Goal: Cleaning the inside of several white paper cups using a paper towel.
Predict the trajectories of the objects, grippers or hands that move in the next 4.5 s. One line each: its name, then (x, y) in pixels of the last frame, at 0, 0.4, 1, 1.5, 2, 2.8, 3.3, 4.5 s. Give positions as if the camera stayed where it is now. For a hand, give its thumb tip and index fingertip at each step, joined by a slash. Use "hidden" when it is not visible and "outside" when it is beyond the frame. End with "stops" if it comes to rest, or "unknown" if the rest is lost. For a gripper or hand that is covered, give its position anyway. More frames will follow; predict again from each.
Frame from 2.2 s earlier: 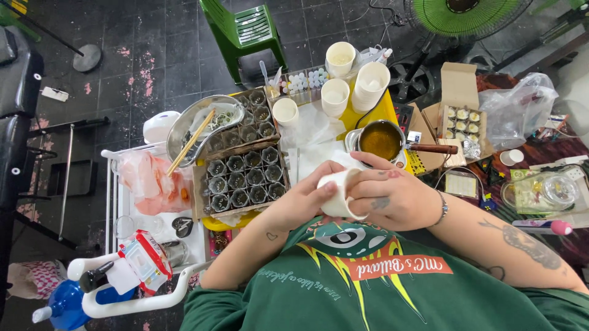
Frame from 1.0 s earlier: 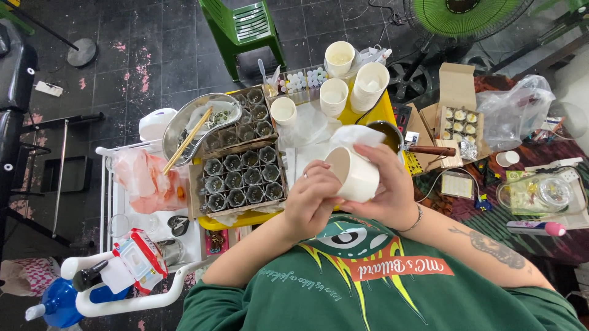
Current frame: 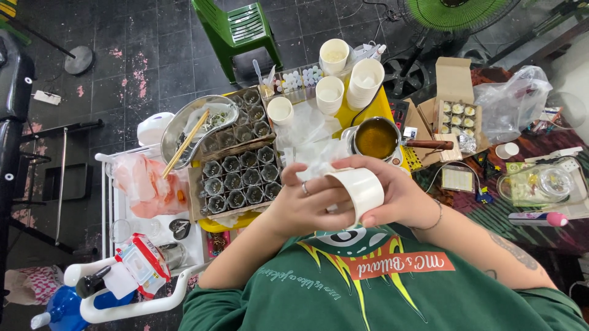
white paper cup: (359, 194) (317, 141) (285, 107) (281, 110) stops
white paper cup: (329, 91) (329, 91) (329, 91) (337, 86) (338, 82) (324, 119) (331, 123) (322, 172)
crumpled white paper towel: (324, 167) (374, 178) (404, 192) (397, 194) (387, 198) hidden hidden (340, 151)
left hand: (345, 201)/(347, 217) (306, 161)/(306, 167) (297, 122)/(289, 113) (331, 107)/(335, 105) (338, 104)/(330, 103) (321, 136)/(329, 121) (324, 137)/(338, 124) (337, 195)/(332, 151)
right hand: (365, 225)/(337, 166) (390, 189)/(375, 171) (427, 192)/(410, 186) (415, 192)/(399, 190) (402, 192)/(392, 197) (323, 186)/(329, 152) (325, 189)/(331, 162) (355, 187)/(335, 173)

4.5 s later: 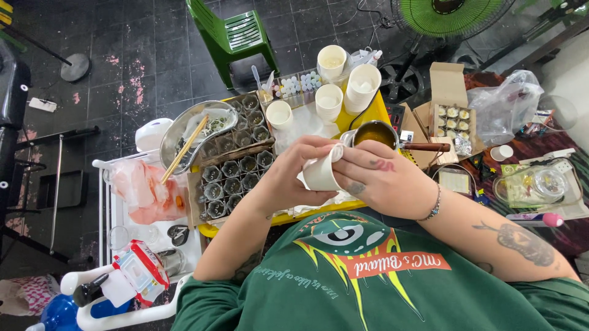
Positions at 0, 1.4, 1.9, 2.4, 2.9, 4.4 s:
white paper cup: (323, 169) (319, 165) (310, 170) (303, 171) (311, 165) (340, 203)
left hand: (336, 195)/(332, 151) (307, 159)/(313, 145) (281, 150)/(307, 145) (274, 170)/(294, 149) (331, 192)/(305, 158) (340, 221)/(322, 208)
right hand: (355, 187)/(335, 173) (331, 227)/(322, 187) (325, 201)/(306, 194) (312, 215)/(305, 197) (330, 190)/(320, 178) (368, 166)/(370, 154)

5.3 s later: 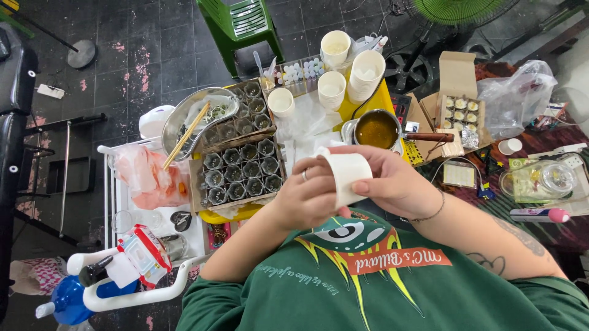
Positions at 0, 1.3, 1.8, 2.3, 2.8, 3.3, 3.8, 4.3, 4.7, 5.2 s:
white paper cup: (346, 178) (318, 136) (283, 94) (280, 100) stops
white paper cup: (331, 87) (331, 87) (331, 87) (338, 81) (330, 77) (320, 115) (322, 119) (322, 118) (329, 121) (332, 125)
crumpled white paper towel: (327, 150) (365, 163) (408, 172) (406, 169) (398, 168) stops
white spray bottle with rounded top: hidden hidden (343, 156) (343, 156) (343, 156) (335, 158) (333, 160) (335, 162) stops
left hand: (350, 211)/(341, 196) (311, 154)/(309, 157) (287, 108)/(288, 105) (332, 94)/(344, 76) (337, 96)/(335, 94) (314, 131)/(314, 105) (318, 133)/(330, 118) (319, 135)/(331, 120) (329, 140)/(340, 124) (327, 143)/(340, 124)
right hand: (356, 184)/(332, 154) (387, 183)/(374, 156) (434, 179)/(420, 166) (432, 173)/(418, 165) (423, 173)/(407, 163) (336, 186)/(341, 136) (327, 183)/(331, 139) (316, 182)/(328, 139) (315, 182)/(324, 152) (316, 185)/(324, 158)

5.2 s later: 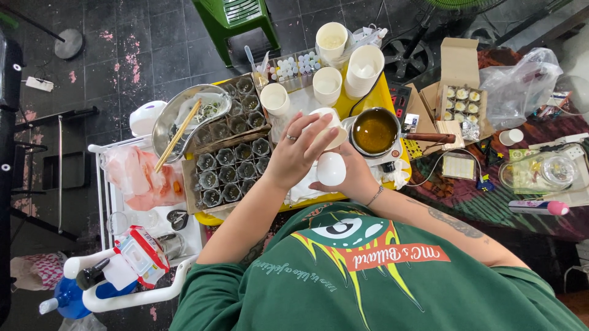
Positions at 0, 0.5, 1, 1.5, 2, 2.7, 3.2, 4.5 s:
white paper cup: (329, 128) (325, 129) (318, 126) (292, 129) (321, 178) (306, 170) (312, 152) (312, 177)
crumpled white paper towel: (398, 174) (398, 174) (398, 174) (361, 142) (343, 150) hidden hidden hidden
left hand: (323, 146)/(337, 128) (319, 146)/(329, 124) (318, 143)/(319, 115) (303, 147)/(269, 100) (328, 198)/(331, 154) (299, 186)/(308, 141) (285, 187)/(273, 125) (276, 153)/(327, 167)
right hand: (313, 190)/(320, 160) (313, 187)/(321, 150) (316, 197)/(327, 143) (359, 163)/(363, 121) (341, 184)/(338, 178) (323, 214)/(314, 193) (328, 177)/(326, 176) (331, 193)/(311, 194)

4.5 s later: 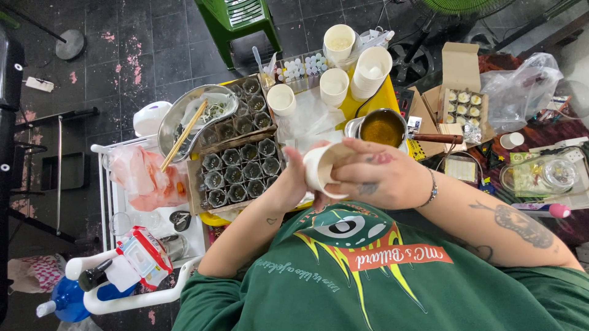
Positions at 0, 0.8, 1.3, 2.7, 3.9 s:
white paper cup: (328, 170) (330, 169) (336, 187) (344, 181) (341, 164)
crumpled white paper towel: hidden hidden hidden (333, 150) (334, 137)
left hand: (289, 147)/(339, 162) (297, 153)/(337, 177) (325, 204)/(335, 160) (335, 221)/(354, 186) (339, 181)/(343, 161)
right hand: (345, 187)/(326, 187) (343, 191)/(327, 187) (359, 211)/(355, 210) (337, 207)/(335, 165) (345, 188)/(331, 155)

